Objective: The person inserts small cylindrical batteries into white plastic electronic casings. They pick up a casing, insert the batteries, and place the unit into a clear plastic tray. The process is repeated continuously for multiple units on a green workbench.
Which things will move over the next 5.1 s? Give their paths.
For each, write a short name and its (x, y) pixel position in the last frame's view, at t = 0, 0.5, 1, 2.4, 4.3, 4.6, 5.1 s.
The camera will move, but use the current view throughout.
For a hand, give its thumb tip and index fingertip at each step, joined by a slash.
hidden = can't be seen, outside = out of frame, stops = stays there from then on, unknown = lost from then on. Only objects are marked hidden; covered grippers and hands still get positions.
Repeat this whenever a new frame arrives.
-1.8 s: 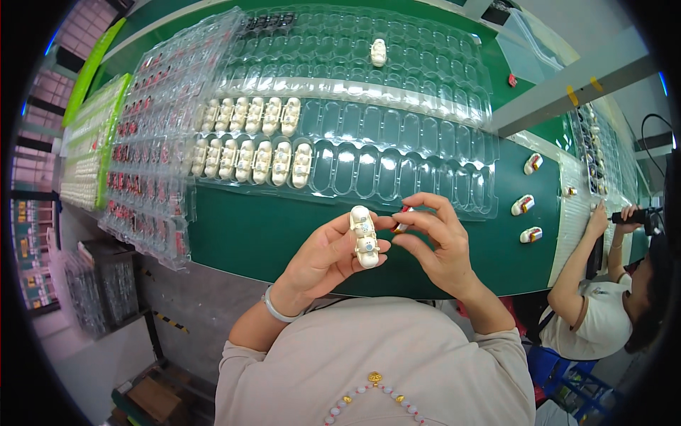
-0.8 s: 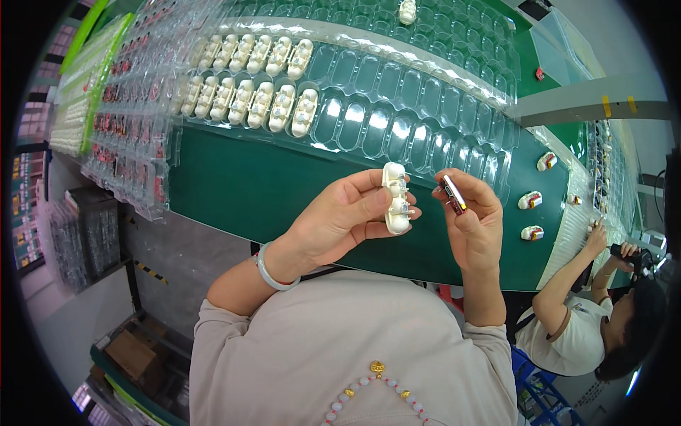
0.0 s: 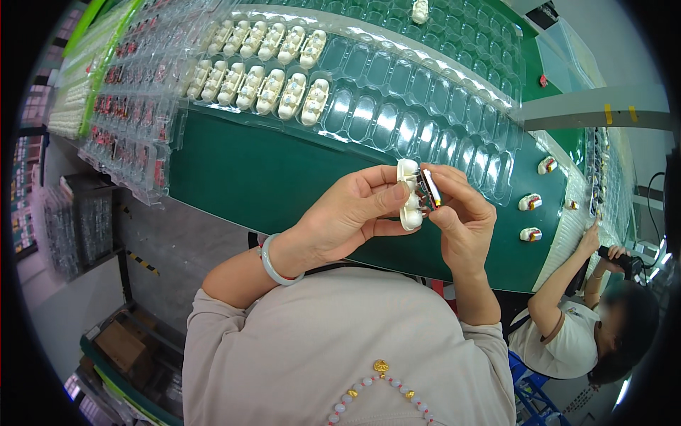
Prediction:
white plastic casing: (409, 195) (402, 195) (421, 207) (564, 211) hidden hidden hidden
small red and white component: (430, 189) (409, 191) (426, 221) (565, 211) hidden hidden hidden
clear plastic tray of white casings: (364, 45) (364, 45) (364, 45) (364, 45) (339, 28) (336, 52) (338, 71)
left hand: (402, 179)/(417, 180) (412, 205)/(420, 188) (424, 231)/(432, 187) (231, 99)/(212, 69) (153, 105)/(149, 67) (135, 103)/(137, 64) (163, 115)/(157, 75)
right hand: (420, 218)/(431, 178) (409, 220)/(418, 194) (404, 233)/(433, 226) (560, 213)/(573, 213) (410, 27)/(409, 18) (410, 38)/(405, 28) (411, 59)/(403, 49)

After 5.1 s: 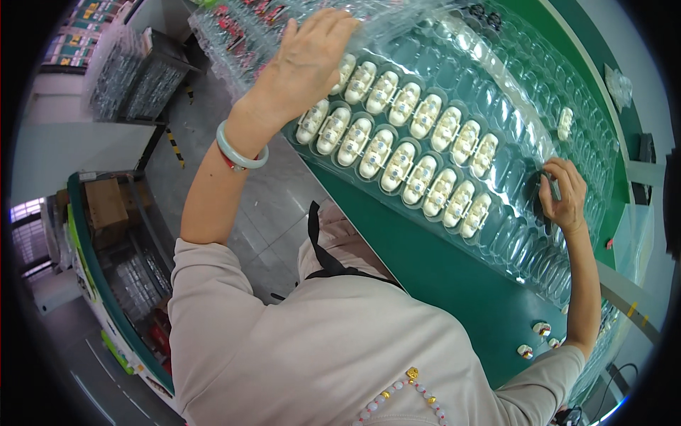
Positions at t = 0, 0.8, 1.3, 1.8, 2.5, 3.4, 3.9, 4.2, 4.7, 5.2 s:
clear plastic tray of white casings: (484, 133) (473, 119) (501, 138) (491, 120) (509, 121) (503, 120) (519, 120) (512, 110) stops
white plastic casing: (344, 72) (344, 72) (344, 72) (344, 72) (344, 72) (344, 72) (344, 72) (422, 110) (354, 138) (366, 164)
small red and white component: hidden hidden hidden hidden hidden hidden hidden hidden (288, 22) (430, 198)
left hand: (337, 61)/(360, 21) (320, 134)/(313, 106) (289, 149)/(280, 135) (288, 141)/(281, 129) (299, 144)/(296, 134) (388, 222)/(391, 201) (427, 129)/(408, 118) (433, 117)/(416, 112) (360, 145)/(379, 118) (380, 178)/(406, 149)
right hand: (547, 176)/(548, 167) (396, 86)/(385, 65) (544, 172)/(570, 156) (592, 209)/(601, 203) (625, 187)/(623, 185) (623, 171)/(623, 171) (598, 92)/(604, 86) outside (289, 20)/(284, 19) (444, 206)/(429, 179)

